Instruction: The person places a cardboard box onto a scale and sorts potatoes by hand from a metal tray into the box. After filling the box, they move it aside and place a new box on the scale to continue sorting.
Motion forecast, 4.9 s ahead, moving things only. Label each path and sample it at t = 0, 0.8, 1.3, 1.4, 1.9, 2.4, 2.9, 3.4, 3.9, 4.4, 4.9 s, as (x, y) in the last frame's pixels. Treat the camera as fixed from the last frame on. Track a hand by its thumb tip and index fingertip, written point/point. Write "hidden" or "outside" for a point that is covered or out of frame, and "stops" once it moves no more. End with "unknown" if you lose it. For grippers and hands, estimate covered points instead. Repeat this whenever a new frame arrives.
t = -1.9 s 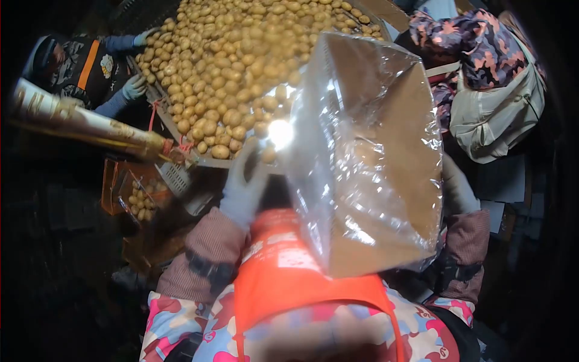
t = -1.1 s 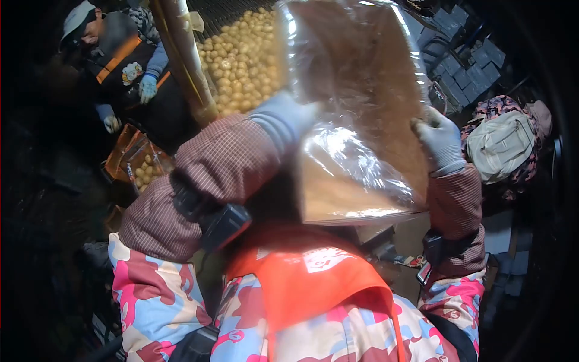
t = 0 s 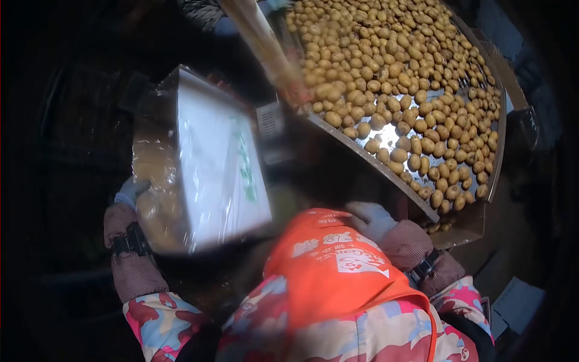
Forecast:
plastic-lined cardboard box: (201, 161) (273, 106) (281, 100) (285, 98) (285, 109) stops
large blemished potato: hidden hidden hidden hidden hidden hidden hidden (453, 162) (374, 143) hidden hidden
oval yellow potato: hidden hidden hidden hidden hidden hidden hidden hidden (471, 117) (439, 123) (387, 145)
left hand: (149, 179)/(151, 173) (253, 100)/(250, 100) (268, 97)/(264, 95) (284, 104)/(281, 99) (409, 137)/(403, 117) (423, 140)/(418, 124) (417, 144)/(417, 125) (449, 146)/(451, 153) (385, 145)/(383, 141) (321, 110)/(333, 116) (394, 132)/(400, 140)
right hand: (355, 217)/(352, 202) (412, 223)/(415, 218) (427, 185)/(434, 175) (418, 166)/(426, 155) (431, 187)/(442, 177) (490, 164)/(497, 162) (464, 192)/(467, 181) (462, 167)/(460, 163) (460, 128)/(461, 123) (428, 125)/(431, 120) (455, 123)/(456, 119)

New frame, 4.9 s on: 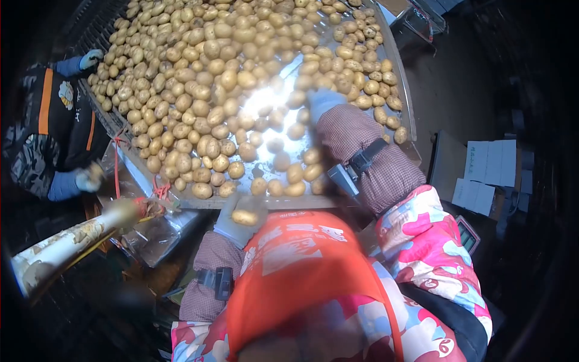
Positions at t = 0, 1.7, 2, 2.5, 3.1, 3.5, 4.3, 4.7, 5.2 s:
oval yellow potato: (244, 217) (135, 298) hidden hidden hidden hidden hidden hidden hidden
left hand: (242, 195)/(254, 194) (135, 288)/(134, 287) (169, 221)/(171, 213) (206, 157)/(202, 130) (196, 176)/(199, 163) (130, 235)/(134, 229) (237, 178)/(243, 180) (235, 177)/(240, 181) (233, 177)/(238, 181)
right hand: (313, 109)/(312, 99) (233, 199)/(217, 189) (268, 201)/(261, 181) (372, 162)/(375, 156) (366, 184)/(370, 165) (334, 157)/(331, 133) (388, 83)/(397, 69) (335, 94)/(342, 80) (382, 80)/(388, 75)

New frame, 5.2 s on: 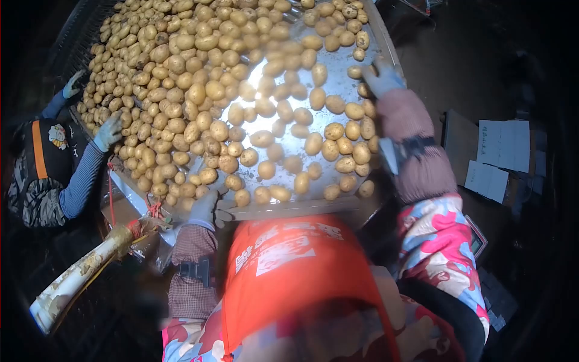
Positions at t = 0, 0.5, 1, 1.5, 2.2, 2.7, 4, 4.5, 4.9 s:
oval yellow potato: hidden hidden (299, 97) (222, 221) (246, 228) (232, 244) (152, 309) hidden hidden
left hand: (215, 191)/(223, 192) (214, 191)/(224, 190) (221, 184)/(236, 184) (216, 196)/(216, 187) (252, 200)/(258, 187) (231, 222)/(243, 209) (147, 308)/(146, 301) (190, 232)/(202, 225) (210, 192)/(220, 187)
right hand: (366, 67)/(375, 60) (328, 154)/(327, 139) (297, 103)/(297, 83) (351, 135)/(356, 113) (330, 102)/(319, 76) (258, 145)/(262, 128) (215, 220)/(202, 211) (288, 195)/(286, 181) (322, 182)/(324, 162)

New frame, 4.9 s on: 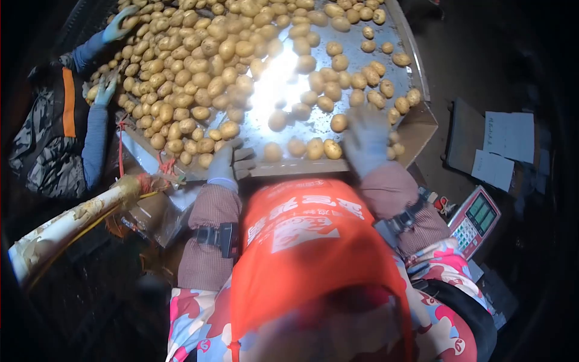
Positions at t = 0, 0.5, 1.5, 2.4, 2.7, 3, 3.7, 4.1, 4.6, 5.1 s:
left hand: (232, 144)/(242, 142) (307, 136)/(315, 125) (257, 158)/(259, 152) (301, 153)/(293, 120) (361, 125)/(356, 108) (311, 108)/(309, 99) (193, 135)/(170, 122) (191, 135)/(170, 124) (239, 80)/(224, 74) (160, 54)/(152, 48)
right hand: (347, 136)/(349, 117) (359, 89)/(356, 66) (363, 65)/(361, 49) (369, 111)/(372, 88) (375, 158)/(372, 145) (360, 143)/(360, 130) (243, 153)/(225, 153) (212, 112)/(201, 103) (294, 105)/(284, 91) (386, 93)/(396, 85)

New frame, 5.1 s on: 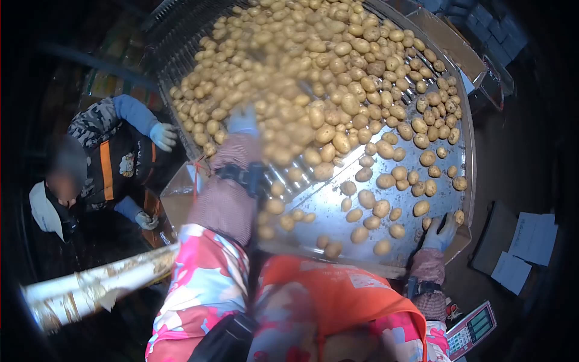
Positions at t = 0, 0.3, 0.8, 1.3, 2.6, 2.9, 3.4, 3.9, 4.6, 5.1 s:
left hand: (255, 115)/(248, 104) (265, 101)/(249, 101) (342, 139)/(335, 117) (346, 101)/(340, 89) (343, 230)/(356, 213) (324, 210)/(328, 189) (334, 203)/(337, 191) (322, 198)/(321, 192) (305, 199)/(316, 192) (337, 230)/(340, 226)
right hand: (439, 219)/(449, 213) (430, 214)/(435, 205) (427, 210)/(434, 203) (428, 217)/(437, 205) (428, 216)/(432, 208) (408, 171)/(402, 158) (401, 155)/(404, 153) (383, 163)/(379, 152) (368, 177)/(371, 174) (371, 151)/(367, 137)

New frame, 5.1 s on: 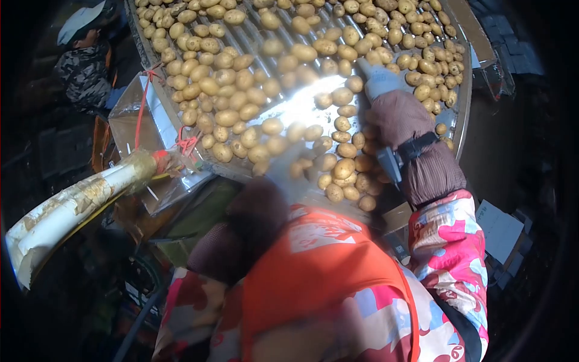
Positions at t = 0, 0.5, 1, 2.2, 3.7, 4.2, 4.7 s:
handful of small potatoes: (300, 167) (315, 167) (306, 168) (325, 171) (230, 214) (179, 272) hidden
left hand: (315, 157)/(317, 153) (328, 178)/(338, 163) (322, 163)/(324, 160) (332, 171)/(341, 156) (219, 198)/(234, 196) (171, 277)/(172, 272) (185, 242)/(195, 238)
right hand: (365, 77)/(362, 61) (339, 145)/(330, 136) (372, 114)/(372, 109) (372, 122)/(369, 111) (318, 177)/(318, 168) (234, 228)/(231, 214) (199, 214)/(192, 201)

